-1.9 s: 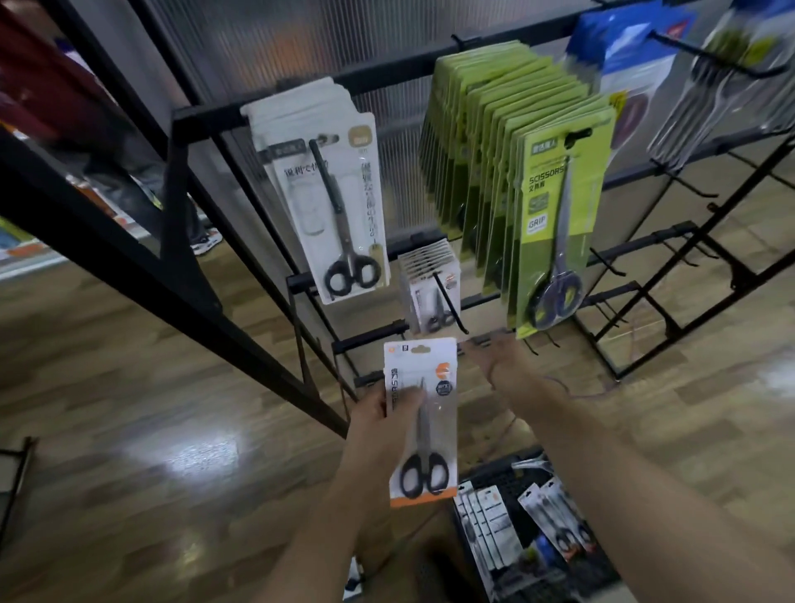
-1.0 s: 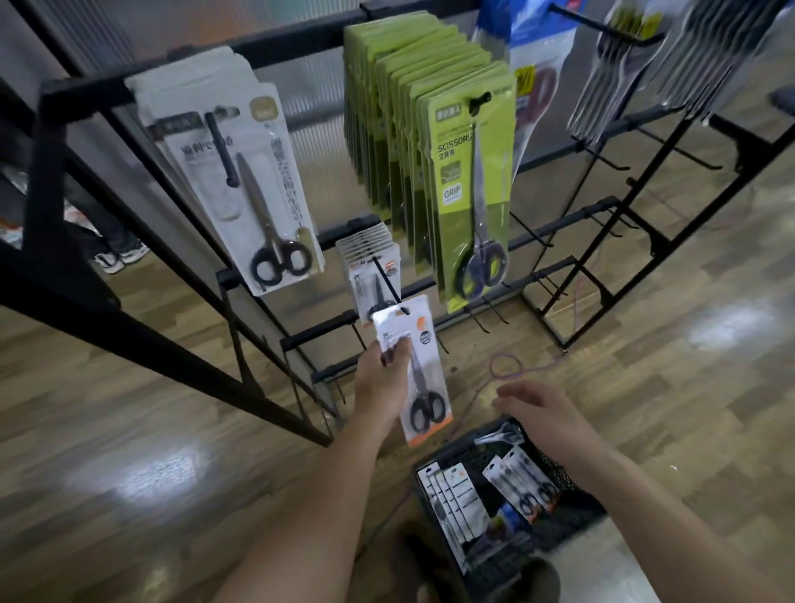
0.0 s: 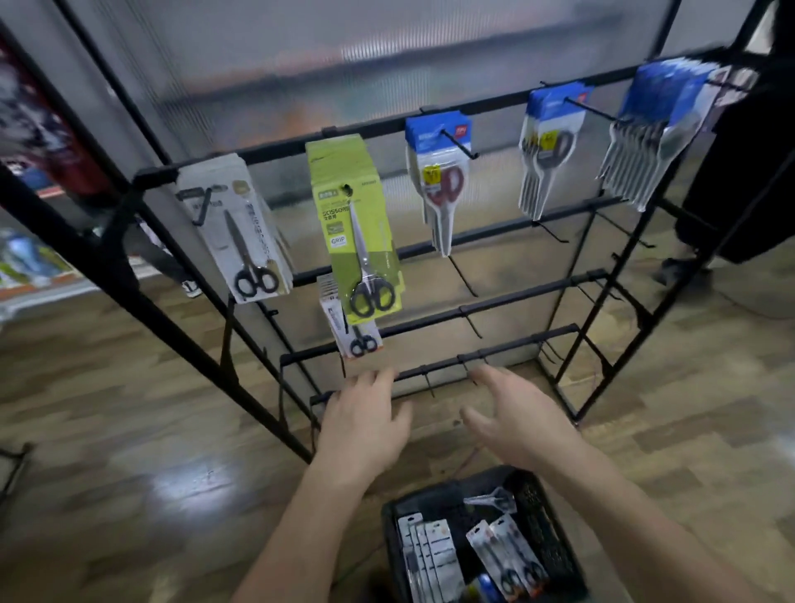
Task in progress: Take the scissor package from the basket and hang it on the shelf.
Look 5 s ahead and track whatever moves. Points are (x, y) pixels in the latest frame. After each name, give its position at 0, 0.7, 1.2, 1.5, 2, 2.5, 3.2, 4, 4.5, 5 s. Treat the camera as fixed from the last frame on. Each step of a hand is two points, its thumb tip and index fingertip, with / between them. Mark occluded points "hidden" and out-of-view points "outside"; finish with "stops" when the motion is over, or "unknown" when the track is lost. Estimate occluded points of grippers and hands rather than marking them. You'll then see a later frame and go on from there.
black scissors on white and orange card: (496, 561) (496, 561) (496, 561) (496, 561) (494, 553) (492, 560) (462, 484) outside (253, 534) (305, 463)
black scissors on white and orange card: (519, 555) (519, 555) (519, 555) (519, 555) (512, 543) (507, 550) (524, 487) (399, 515) (380, 522) (397, 440)
left hand: (409, 393)/(397, 369) (463, 508)/(448, 462) (493, 515)/(470, 485) (502, 517)/(483, 494) (496, 547)/(472, 536) (488, 547)/(482, 546) (448, 466)/(453, 466) (215, 584)/(226, 564) (235, 483)/(245, 480) (283, 416)/(292, 409)
right hand: (462, 400)/(466, 365) (522, 509)/(523, 453) (552, 508)/(546, 471) (550, 520)/(542, 494) (509, 549)/(517, 525) (507, 551)/(519, 536) (518, 487)/(519, 484) (390, 518)/(380, 517) (358, 500)/(357, 509) (381, 405)/(381, 422)

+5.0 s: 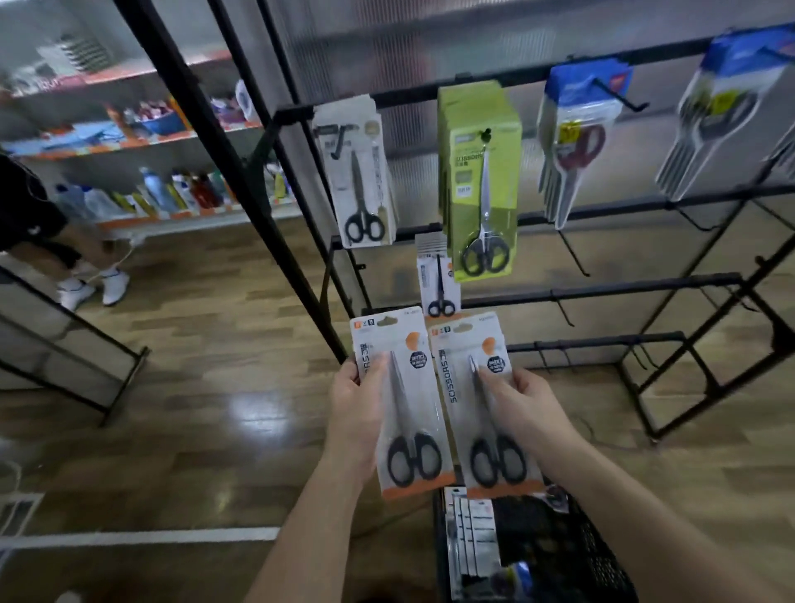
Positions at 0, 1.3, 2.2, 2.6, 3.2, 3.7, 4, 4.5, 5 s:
black scissors on white and orange card: (402, 402) (428, 354) (430, 310) (431, 290) (435, 294) (435, 294) (435, 294) hidden hidden
black scissors on white and orange card: (484, 404) (447, 289) (453, 299) (453, 299) (453, 299) hidden hidden hidden hidden
left hand: (387, 354)/(395, 350) (413, 311)/(420, 320) (429, 276)/(416, 300) (433, 297)/(425, 289) (506, 384)/(495, 351) (496, 475)/(487, 439) (510, 516)/(500, 490) (508, 539)/(503, 517) (513, 562)/(515, 559)
right hand: (479, 365)/(475, 383) (455, 311)/(456, 318) (481, 335)/(489, 329) (513, 340)/(521, 320) (594, 407)/(599, 361) (585, 487)/(583, 441) (586, 525)/(581, 482) (544, 529)/(546, 514) (546, 518)/(540, 499)

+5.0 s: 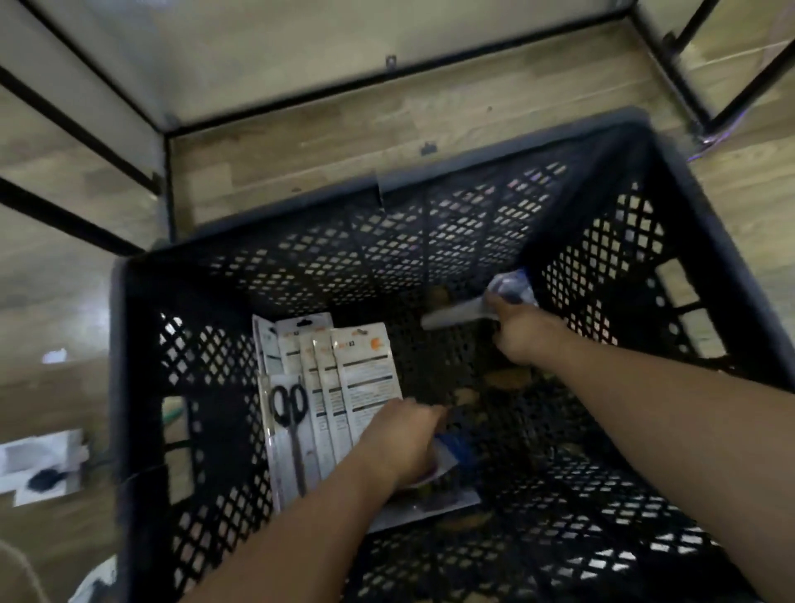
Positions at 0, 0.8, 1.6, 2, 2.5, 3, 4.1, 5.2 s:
red scissors in blue-topped pack: (437, 458) (343, 393) (337, 357) (330, 348) (287, 322) (85, 14) hidden hidden
grey scissors in blue and white pack: (487, 302) (491, 332) (436, 355) (439, 349) (414, 343) (622, 166) hidden hidden
left hand: (430, 439)/(437, 429) (304, 360)/(311, 352) (309, 321)/(311, 314) (298, 314)/(299, 305) (246, 286)/(272, 265) unknown
right hand: (499, 332)/(485, 302) (490, 311)/(504, 278) (410, 333)/(435, 338) (425, 322)/(414, 314) (391, 320)/(386, 321) (609, 70)/(579, 10) unknown

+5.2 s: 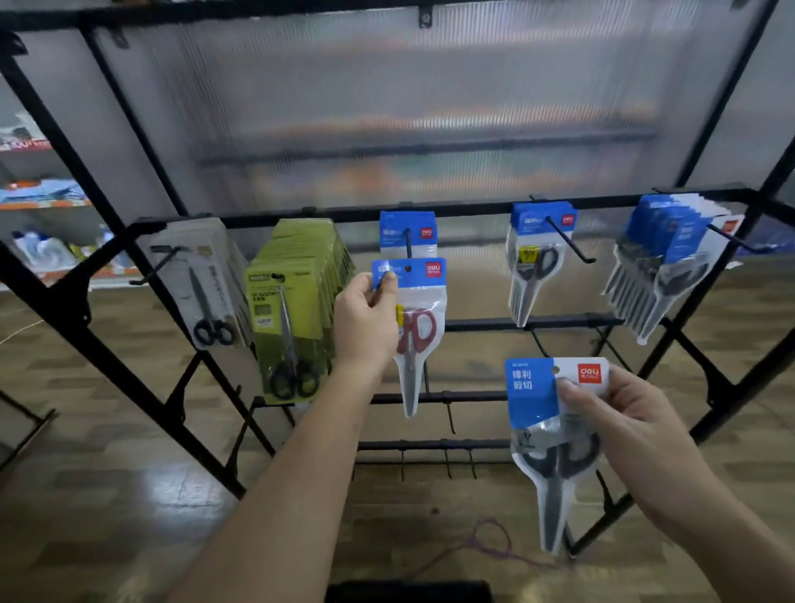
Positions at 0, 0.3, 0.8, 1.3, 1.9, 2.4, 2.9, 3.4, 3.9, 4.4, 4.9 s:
red scissors in blue-topped pack: (414, 323) (417, 313) (410, 275) stops
grey scissors in blue and white pack: (555, 438) (561, 379) (595, 402) (695, 378) (735, 309) (720, 309) (678, 272) stops
left hand: (389, 272)/(394, 292) (396, 263)/(400, 273) (400, 262)/(389, 268) (587, 328)/(574, 322) (691, 314)/(665, 306) (657, 337)/(633, 327) (625, 314)/(608, 301) (542, 355)/(519, 332) (371, 519)/(362, 478) outside/(352, 587) outside
right hand: (564, 384)/(545, 383) (568, 335)/(551, 336) (607, 356)/(592, 358) (728, 322)/(709, 328) (788, 253)/(765, 259) (769, 257)/(750, 260) (713, 215)/(701, 234) (609, 350)/(604, 332) (452, 528)/(464, 477) outside/(433, 600) outside

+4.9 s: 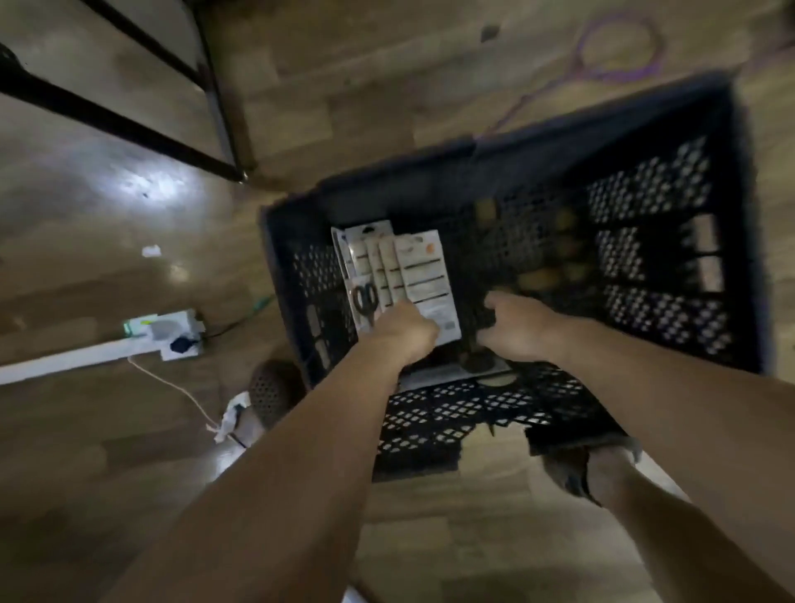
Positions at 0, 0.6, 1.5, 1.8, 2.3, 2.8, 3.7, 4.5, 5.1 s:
left hand: (424, 329)/(416, 321) (416, 271)/(429, 284) unknown
right hand: (474, 334)/(485, 302) (403, 311)/(426, 291) unknown

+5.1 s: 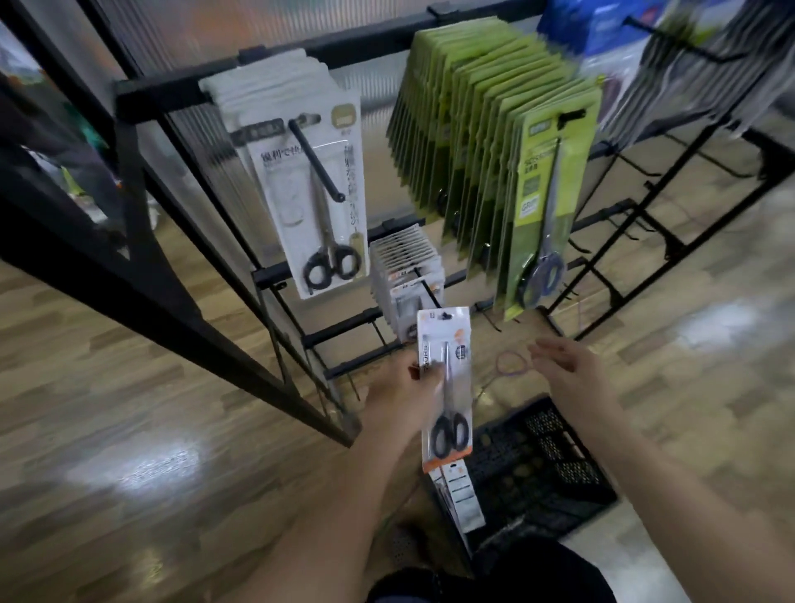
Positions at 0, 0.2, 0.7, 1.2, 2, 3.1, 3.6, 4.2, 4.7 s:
black scissors on white and orange card: (445, 387) (448, 369) (417, 309) (447, 312) (447, 312) (447, 312) (447, 312) (447, 312) hidden
black scissors on white and orange card: (462, 497) (462, 497) (462, 497) (462, 497) (462, 497) (462, 497) (462, 485) (610, 426) outside
black scissors on white card with gold label: hidden hidden (498, 524) (498, 524) (498, 524) (498, 524) (501, 518) (702, 457) outside
left hand: (440, 359)/(436, 365) (439, 352)/(439, 358) (411, 311)/(390, 315) (569, 430)/(532, 390) (617, 508)/(579, 463) (489, 492)/(478, 474) (470, 479)/(449, 465) (595, 408)/(589, 401) (744, 397)/(745, 371)
right hand: (531, 361)/(532, 347) (565, 378)/(561, 363) (540, 392)/(529, 369) (672, 433)/(634, 384) (686, 514)/(653, 446) (529, 499)/(525, 491) (498, 503)/(501, 503) (691, 442)/(694, 373) outside

